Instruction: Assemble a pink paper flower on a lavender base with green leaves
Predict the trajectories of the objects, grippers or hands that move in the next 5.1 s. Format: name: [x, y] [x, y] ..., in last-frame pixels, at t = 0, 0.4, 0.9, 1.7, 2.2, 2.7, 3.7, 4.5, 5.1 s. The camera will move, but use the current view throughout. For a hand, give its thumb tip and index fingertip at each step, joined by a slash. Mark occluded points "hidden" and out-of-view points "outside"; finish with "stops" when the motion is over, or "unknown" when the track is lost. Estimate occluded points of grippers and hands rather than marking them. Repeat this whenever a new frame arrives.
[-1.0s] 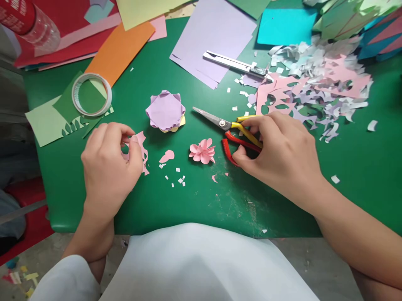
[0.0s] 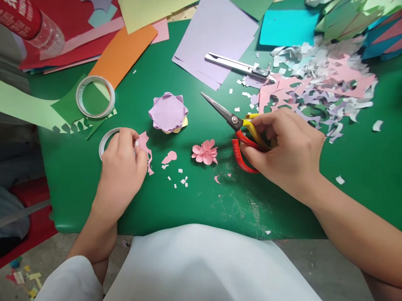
red and yellow handled scissors: [244, 130] [247, 130] [249, 149] [230, 166] [233, 170] [234, 155] [235, 132] [233, 132] [231, 133]
thin white tape roll: [116, 144] [89, 122] [140, 135] [174, 155] [175, 155] [155, 149] [133, 141] stops
left hand: [137, 146]/[143, 142] [110, 138]/[121, 126] [163, 166]/[134, 127] [182, 176]/[189, 185] [180, 178]/[186, 188] [166, 178]/[177, 176] [169, 155]/[174, 148] [170, 154]/[176, 151] [171, 157]/[178, 153]
right hand: [251, 140]/[253, 131] [253, 140]/[254, 129] [230, 158]/[253, 148] [222, 165]/[233, 153] [227, 168]/[242, 171] unknown

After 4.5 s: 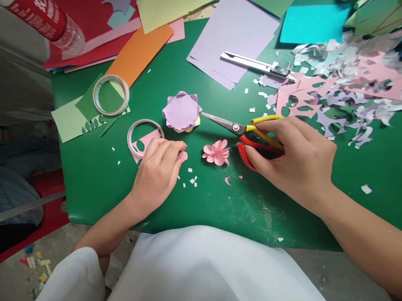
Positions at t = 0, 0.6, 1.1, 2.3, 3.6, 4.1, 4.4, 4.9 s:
pink paper petal: [183, 156] [184, 156] [189, 161] [217, 192] [220, 179] [217, 185] stops
small piece of white tape: hidden hidden [190, 150] [211, 175] [210, 180] hidden hidden hidden
left hand: [181, 153]/[187, 150] [182, 156]/[189, 152] [185, 159]/[196, 158] [212, 187]/[216, 185] [203, 181]/[213, 186] [212, 187]/[218, 191] [211, 185]/[215, 188] [211, 184]/[215, 186]
right hand: [245, 141]/[254, 131] [245, 141]/[252, 129] [243, 142]/[250, 127] [222, 190]/[220, 196] [222, 177]/[225, 184] [219, 177]/[218, 184] [219, 179]/[217, 185] [219, 181]/[216, 188]

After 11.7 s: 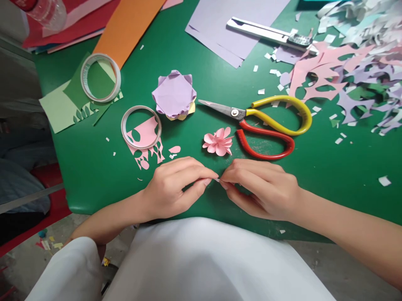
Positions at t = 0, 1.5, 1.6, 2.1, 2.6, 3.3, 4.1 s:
left hand: [207, 175]/[217, 178] [206, 172]/[210, 177] [207, 172]/[210, 177] [206, 174]/[210, 178] [207, 174]/[211, 179] [207, 175]/[211, 178] [216, 182]/[215, 184]

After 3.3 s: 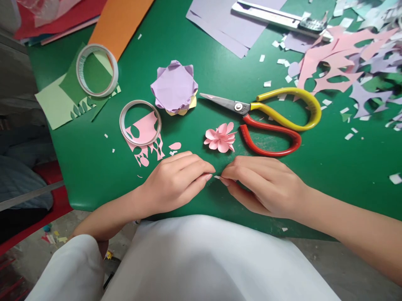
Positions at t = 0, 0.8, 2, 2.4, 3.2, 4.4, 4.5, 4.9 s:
pink paper petal: [219, 177] [219, 179] [219, 182] [218, 184] [218, 186] [220, 188] [220, 187] [218, 184]
left hand: [209, 172]/[213, 175] [217, 180]/[217, 182] [218, 183]/[214, 184] [215, 182]/[213, 187] [207, 179]/[213, 186] [208, 167]/[207, 173] [205, 165]/[208, 170] [216, 182]/[222, 185]
right hand: [226, 175]/[225, 183] [224, 177]/[225, 184] [227, 181]/[224, 190] [226, 181]/[220, 189] [226, 182]/[221, 192] [227, 183]/[223, 193] [228, 183]/[224, 193] [225, 181]/[219, 189]

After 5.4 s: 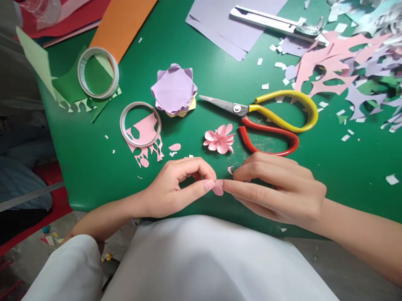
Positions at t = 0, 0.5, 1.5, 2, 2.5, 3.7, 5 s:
pink paper petal: [218, 188] [212, 190] [219, 184] [219, 186] [219, 187] [227, 169] [220, 181]
left hand: [217, 182]/[213, 191] [217, 181]/[206, 193] [223, 189]/[215, 186] [226, 193]/[216, 189] [227, 193]/[214, 190] [213, 173]/[218, 166] [220, 182]/[218, 185]
right hand: [228, 177]/[220, 187] [229, 176]/[226, 187] [222, 181]/[222, 188] [219, 183]/[221, 188] [222, 184]/[219, 190] [237, 167]/[234, 178] [227, 180]/[222, 187]

